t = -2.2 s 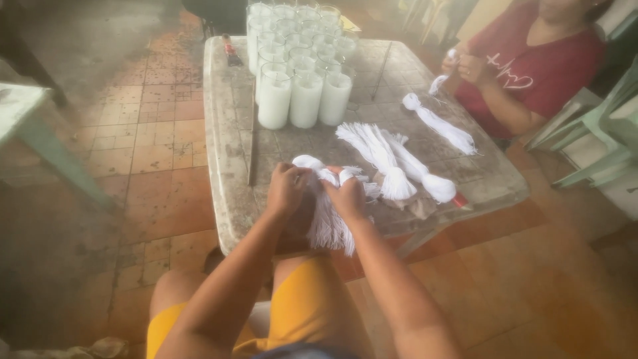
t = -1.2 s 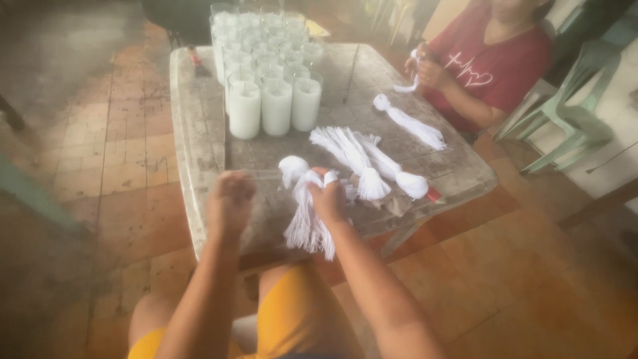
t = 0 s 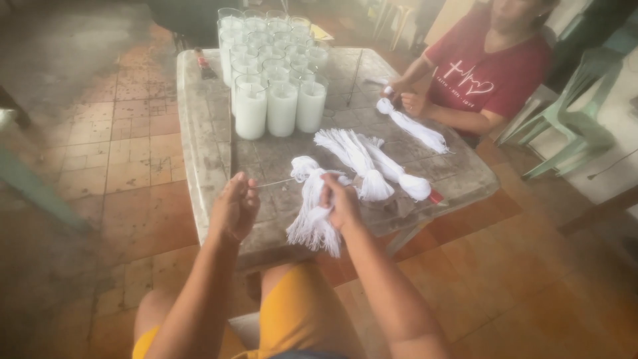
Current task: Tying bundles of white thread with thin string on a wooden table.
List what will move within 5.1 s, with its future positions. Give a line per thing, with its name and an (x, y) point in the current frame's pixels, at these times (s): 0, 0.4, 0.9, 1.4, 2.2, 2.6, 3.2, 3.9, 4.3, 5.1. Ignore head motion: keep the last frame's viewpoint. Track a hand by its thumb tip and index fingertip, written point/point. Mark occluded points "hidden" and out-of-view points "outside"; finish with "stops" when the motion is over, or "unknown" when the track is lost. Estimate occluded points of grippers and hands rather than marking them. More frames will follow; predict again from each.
slim white thread bundle: (323, 211) (326, 213) (323, 216) (342, 186) (343, 215) (297, 216) (311, 221) (284, 260) (305, 227) (297, 241)
thin white string: (275, 182) (270, 201) (271, 204) (271, 223) (271, 199) (263, 240) (276, 224) (266, 218) (279, 214) (285, 219)
left hand: (244, 176)/(246, 175) (208, 185)/(207, 183) (242, 210)/(241, 208) (235, 235)/(237, 234) (213, 227)/(209, 223) (260, 203)/(267, 199) (280, 231)/(280, 228) (276, 218)/(277, 219) (271, 218)/(272, 217) (284, 223)/(283, 225)
right hand: (323, 175)/(320, 181) (335, 173)/(331, 177) (335, 177)/(332, 179) (324, 180)/(321, 182) (344, 174)/(346, 176) (269, 223)/(273, 222) (282, 219)/(284, 225) (270, 214)/(272, 217) (281, 217)/(281, 219) (298, 211)/(298, 219)

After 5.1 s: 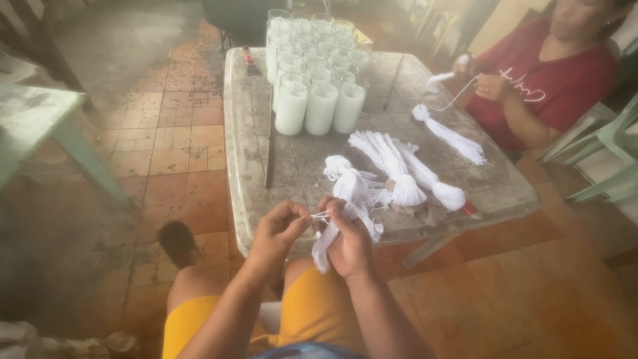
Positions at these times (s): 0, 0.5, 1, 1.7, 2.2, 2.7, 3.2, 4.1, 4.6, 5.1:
thick knotted white thread bundle: (350, 189) (350, 189) (350, 189) (332, 203) (334, 203) (338, 203) (341, 201) (343, 200) (348, 200) (346, 196)
slim white thread bundle: (327, 237) (321, 249) (374, 239) (356, 177) (360, 180) (366, 180) (366, 180) (367, 181) (375, 179) (335, 199)
thin white string: (318, 214) (316, 226) (354, 234) hidden hidden hidden hidden hidden hidden hidden
thin white string: hidden hidden hidden hidden hidden hidden hidden hidden (205, 202) (268, 203)
left hand: (316, 217)/(315, 220) (315, 220)/(315, 220) (321, 245)/(321, 248) (312, 179)/(313, 177) (321, 184)/(320, 181) (321, 184)/(319, 184) (320, 188)/(322, 185) (322, 189)/(323, 187) (115, 180)/(122, 179) (313, 188)/(317, 192)
right hand: (331, 208)/(330, 215) (326, 226)/(329, 237) (410, 190)/(414, 174) (336, 185)/(341, 175) (334, 180)/(341, 173) (342, 179)/(348, 172) (342, 177)/(348, 172) (344, 178)/(348, 172) (357, 179)/(362, 166) (305, 197)/(307, 191)

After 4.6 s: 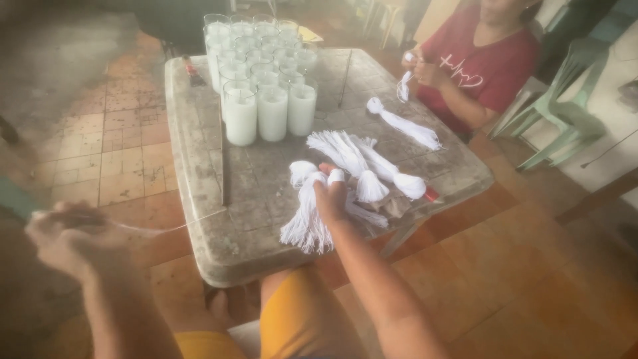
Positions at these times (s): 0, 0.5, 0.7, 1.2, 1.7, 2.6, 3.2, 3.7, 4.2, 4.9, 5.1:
slim white thread bundle: (337, 177) (297, 204) (297, 203) (321, 217) (321, 215) (321, 220) (339, 222) (343, 220) (272, 237) (283, 248) (283, 250)
thin white string: (155, 230) (226, 220) (233, 220) (258, 195) (257, 198) (265, 219) (273, 218) (267, 241) (258, 276) (237, 314) (224, 332)
left hand: (38, 224)/(45, 222) (272, 197)/(276, 200) (272, 196)/(274, 197) (195, 203)/(194, 194) (222, 202)/(223, 200) (229, 238)/(226, 238) (230, 234)/(229, 234) (186, 234)/(191, 225) (153, 265)/(138, 262) (248, 264)/(251, 264) (246, 267)/(242, 269)
right hand: (318, 180)/(322, 166) (266, 207)/(267, 200) (266, 208)/(267, 210) (324, 176)/(327, 186) (332, 176)/(328, 176) (333, 179)/(330, 178) (351, 180)/(350, 182) (340, 186)/(343, 184) (238, 251)/(246, 247) (247, 258)/(248, 258) (247, 261)/(248, 263)

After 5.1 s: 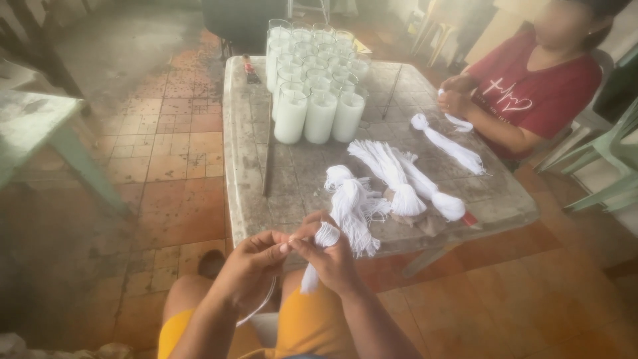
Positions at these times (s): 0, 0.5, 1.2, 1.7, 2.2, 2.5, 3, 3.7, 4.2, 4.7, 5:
thick knotted white thread bundle: (349, 201) (349, 201) (349, 201) (349, 201) (349, 201) (349, 201) (349, 201) (335, 205) (334, 201) (338, 202) (334, 198)
slim white thread bundle: (326, 236) (292, 271) (324, 236) (327, 234) (312, 251) (301, 252) (406, 220) (360, 180) (362, 179) stops
thin white string: (265, 299) (303, 247) (292, 228) (295, 234) (304, 232) (295, 238) (379, 224) hidden hidden hidden hidden
left hand: (291, 245)/(286, 247) (296, 245)/(299, 246) (283, 230)/(284, 231) (292, 235)/(288, 239) (295, 235)/(294, 235) (294, 231)/(293, 236) (310, 225)/(310, 225) (301, 185)/(305, 180) (313, 180)/(310, 182) (281, 182)/(279, 182) (284, 182)/(283, 181)
right hand: (293, 240)/(293, 243) (274, 230)/(269, 235) (298, 231)/(295, 235) (298, 229)/(299, 232) (324, 221)/(319, 232) (271, 282)/(265, 260) (434, 172)/(472, 156) (340, 183)/(350, 160) (339, 179)/(352, 154) (348, 180)/(366, 159) (344, 176)/(362, 152)

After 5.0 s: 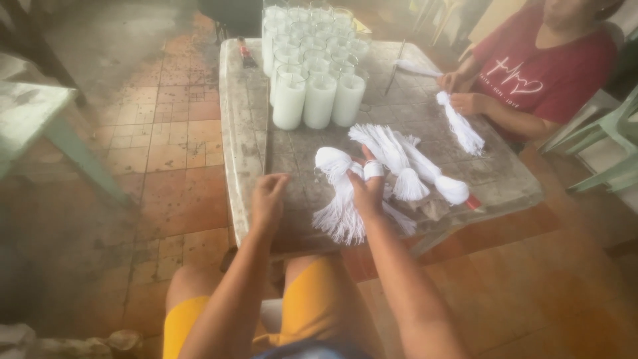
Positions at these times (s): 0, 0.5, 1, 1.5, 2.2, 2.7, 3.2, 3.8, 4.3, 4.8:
thick knotted white thread bundle: (340, 192) (335, 201) (342, 200) (343, 200) (350, 178) stops
slim white thread bundle: (373, 171) (360, 174) (364, 173) (365, 171) (333, 184) (357, 203) (363, 192) (364, 195) (363, 195) (369, 198)
thin white string: hidden hidden (290, 172) (271, 176) (253, 205) (307, 170) (299, 178) (294, 191) (293, 196) (291, 190)
left hand: (287, 176)/(286, 174) (304, 184)/(304, 187) (257, 171)/(259, 174) (197, 166)/(198, 165) (321, 170)/(320, 170) (296, 169)/(293, 169) (280, 178)/(279, 177) (256, 199)/(256, 199) (255, 206)/(255, 203) (233, 208)/(232, 203)
right hand: (349, 169)/(367, 143) (338, 177)/(350, 150) (345, 178)/(355, 150) (348, 175)/(355, 153) (311, 192)/(309, 187) (358, 169)/(355, 173) (367, 166)/(364, 175) (374, 163)/(371, 175) (367, 166)/(364, 177) (371, 173)/(371, 181)

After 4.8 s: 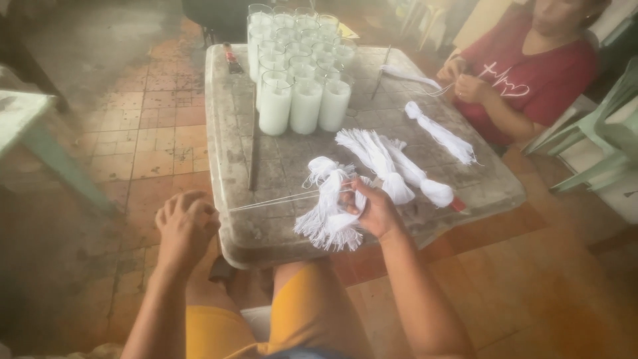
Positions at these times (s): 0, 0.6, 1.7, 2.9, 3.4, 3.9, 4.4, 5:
slim white thread bundle: (355, 207) (308, 231) (305, 231) (320, 234) (314, 252) (385, 226) (345, 190) (330, 194)
thin white string: (274, 201) (278, 242) (287, 233) (298, 227) (312, 230) (354, 213) hidden hidden
left hand: (215, 223)/(213, 217) (276, 223)/(289, 209) (287, 232)/(287, 237) (293, 231)/(293, 238) (304, 231)/(302, 232) (295, 225)/(297, 223) (295, 182)/(294, 183) (297, 169)/(294, 166)
right hand: (356, 181)/(356, 190) (282, 236)/(290, 223) (312, 222)/(304, 231) (296, 230)/(302, 231) (330, 218)/(328, 231) (457, 181)/(469, 172) (351, 162)/(356, 151) (338, 168)/(335, 158)

